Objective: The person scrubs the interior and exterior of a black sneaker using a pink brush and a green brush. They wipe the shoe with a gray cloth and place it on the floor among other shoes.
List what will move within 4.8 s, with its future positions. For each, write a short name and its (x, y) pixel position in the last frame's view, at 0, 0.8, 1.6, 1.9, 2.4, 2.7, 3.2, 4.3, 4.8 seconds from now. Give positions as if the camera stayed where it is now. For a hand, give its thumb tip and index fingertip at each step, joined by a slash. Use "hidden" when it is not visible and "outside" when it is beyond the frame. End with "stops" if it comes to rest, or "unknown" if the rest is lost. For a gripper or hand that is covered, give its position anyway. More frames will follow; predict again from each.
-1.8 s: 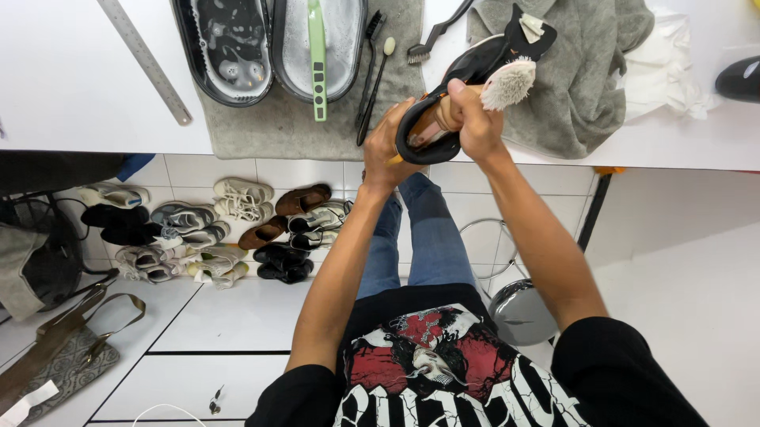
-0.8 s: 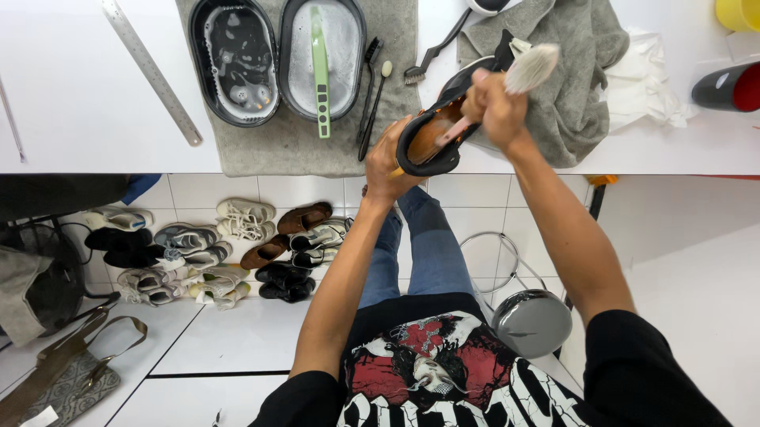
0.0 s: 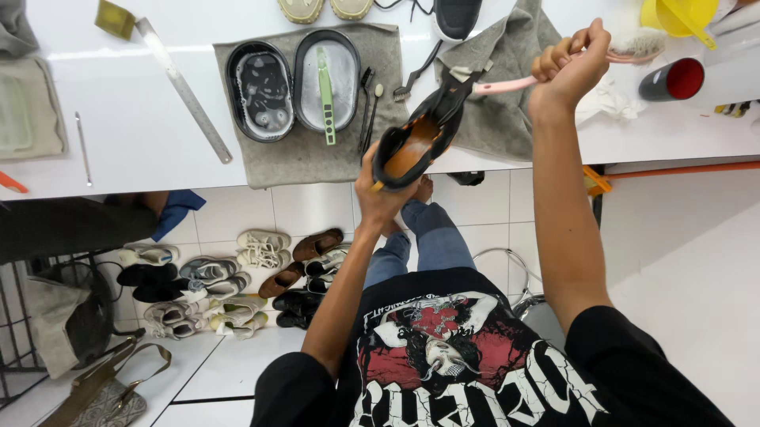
black sneaker with orange accents: (424, 133) (385, 163) (498, 88) (493, 118) (489, 144) (500, 165) (503, 179) (441, 149) (468, 136)
pink brush: (564, 70) (395, 81) stops
gray cloth: (503, 104) (503, 104) (526, 174) (513, 201) (487, 206) (515, 205) (494, 236) (570, 212) (665, 191)
left hand: (419, 181)/(383, 148) (405, 230)/(346, 215) (463, 160)/(477, 121) (458, 160)/(500, 133) (478, 164)/(530, 144) (555, 216)/(564, 121) (540, 242)/(521, 138) (374, 115)/(403, 100) (402, 107)/(428, 86)
right hand: (595, 31)/(578, 60) (481, 98)/(491, 70) (507, 135)/(504, 126) (505, 139)/(491, 113) (465, 180)/(451, 163) (462, 174)/(453, 158) (490, 174)/(481, 158) (587, 186)/(594, 207) (681, 188)/(711, 153)

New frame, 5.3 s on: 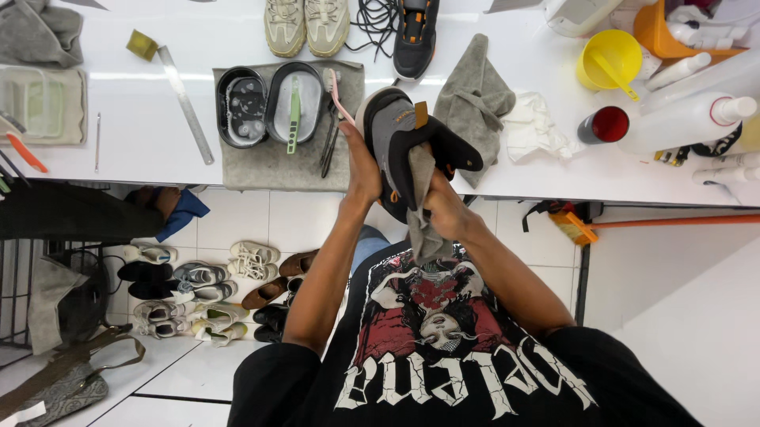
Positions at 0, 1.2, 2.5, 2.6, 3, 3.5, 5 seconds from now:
black sneaker with orange accents: (404, 145) (342, 165) (342, 156) (348, 157) (365, 164) (365, 170) (337, 190)
gray cloth: (422, 208) (519, 206) (495, 135) (472, 133) stops
left hand: (347, 109)/(356, 110) (252, 145)/(310, 129) (285, 136)/(326, 106) (297, 140)/(336, 103) (280, 183)/(326, 125) (302, 198)/(337, 140) (294, 229)/(304, 189)
right hand: (417, 187)/(404, 158) (540, 198)/(519, 190) (478, 142)/(501, 103) (464, 145)/(486, 98) (422, 183)/(424, 182) (393, 180)/(405, 191) (342, 254)/(338, 206)

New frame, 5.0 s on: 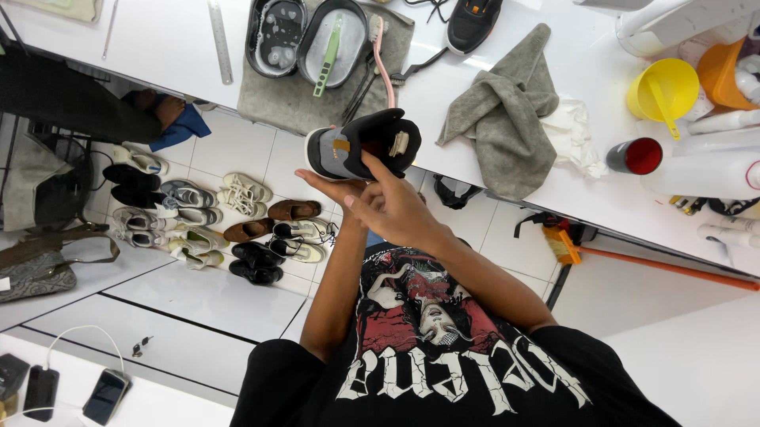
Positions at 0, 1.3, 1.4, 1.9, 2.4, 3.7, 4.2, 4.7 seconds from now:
black sneaker with orange accents: (362, 146) (370, 169) (367, 174) (316, 203) (228, 265) (277, 251) (285, 279) (289, 281)
left hand: (308, 173)/(326, 136) (355, 196)/(366, 178) (352, 198)/(364, 187) (308, 224)/(312, 214) (232, 282)/(219, 268) (320, 256)/(312, 257) (317, 284)/(311, 285) (315, 289)/(308, 286)
right hand: (353, 212)/(359, 162) (363, 201)/(365, 191) (360, 202)/(360, 193) (311, 226)/(314, 220) (236, 271)/(245, 268) (305, 262)/(297, 257) (374, 235)/(370, 223) (384, 233)/(375, 212)

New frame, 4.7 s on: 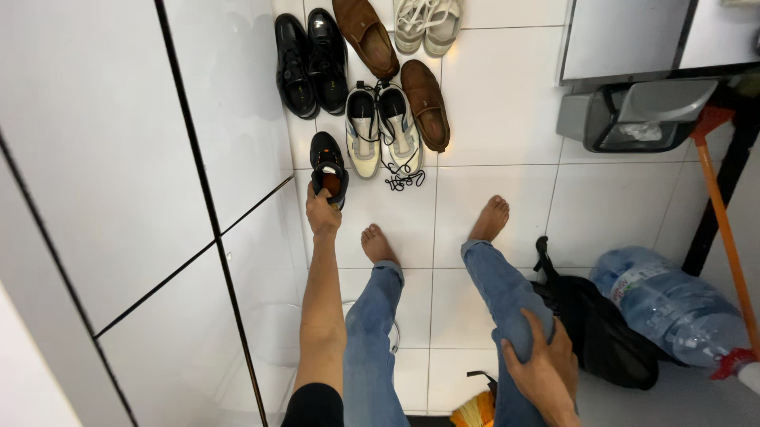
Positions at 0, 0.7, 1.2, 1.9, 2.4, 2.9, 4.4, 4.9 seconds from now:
black sneaker with orange accents: (328, 168) (336, 156) (340, 160) (340, 160) (340, 160) (340, 160) hidden hidden
left hand: (334, 212)/(333, 201) (334, 200)/(331, 199) (352, 213)/(336, 191) (406, 314)/(399, 285) (371, 414)/(372, 399) outside outside outside
right hand: (504, 349)/(525, 316) (508, 346)/(538, 318) (500, 332)/(527, 304) (496, 367)/(518, 329) outside/(522, 422) outside unknown

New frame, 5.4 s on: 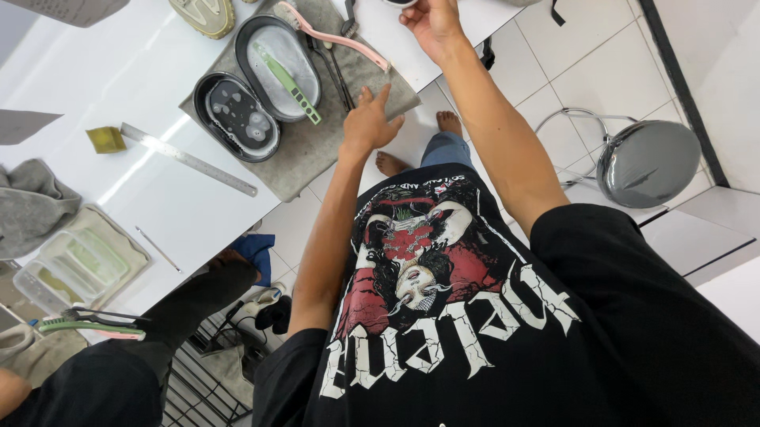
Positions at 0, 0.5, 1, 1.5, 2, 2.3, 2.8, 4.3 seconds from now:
black sneaker with orange accents: hidden (420, 14) (395, 8) (427, 12) (424, 31) (389, 125) (342, 178) (297, 174)
green brush: (286, 83) (286, 83) (286, 83) (286, 83) (286, 83) (286, 83) (278, 70) (282, 85)
left hand: (408, 120)/(391, 84) (344, 20)/(348, 6) (360, 31)/(353, 32) (413, 94)/(396, 59) (425, 116)/(443, 68) (387, 193)/(376, 124) (321, 259)/(322, 177) (253, 205)/(296, 172)

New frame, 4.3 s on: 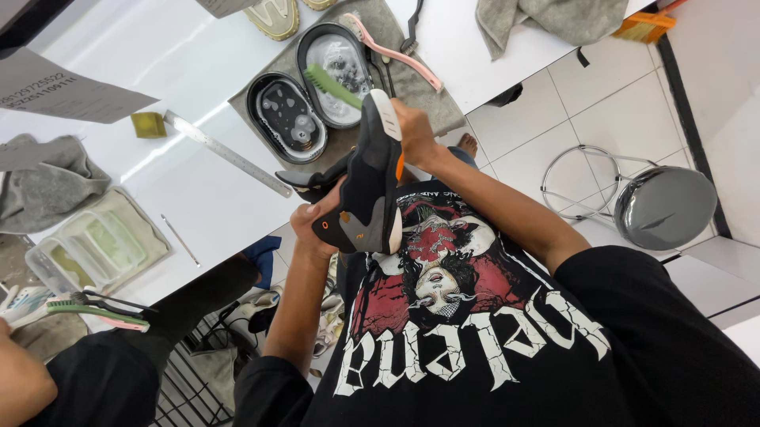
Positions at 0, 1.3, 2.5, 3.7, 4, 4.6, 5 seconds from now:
black sneaker with orange accents: (366, 180) (361, 186) (422, 150) (442, 121) (465, 116) (483, 111) (502, 111)
green brush: (344, 93) (328, 141) (465, 100) (494, 71) (507, 82) (558, 72) (611, 30)
left hand: (317, 207)/(360, 178) (321, 198)/(353, 184) (332, 131)/(424, 120) (350, 129)/(461, 97) (353, 138)/(471, 93) (440, 188)/(484, 128) (476, 172)/(513, 124)
right hand: (362, 132)/(384, 130) (365, 166)/(389, 171) (459, 59)/(501, 64) (520, 26)/(542, 50) (539, 35)/(560, 65) (608, 25)/(613, 60) (647, 2)/(651, 39)

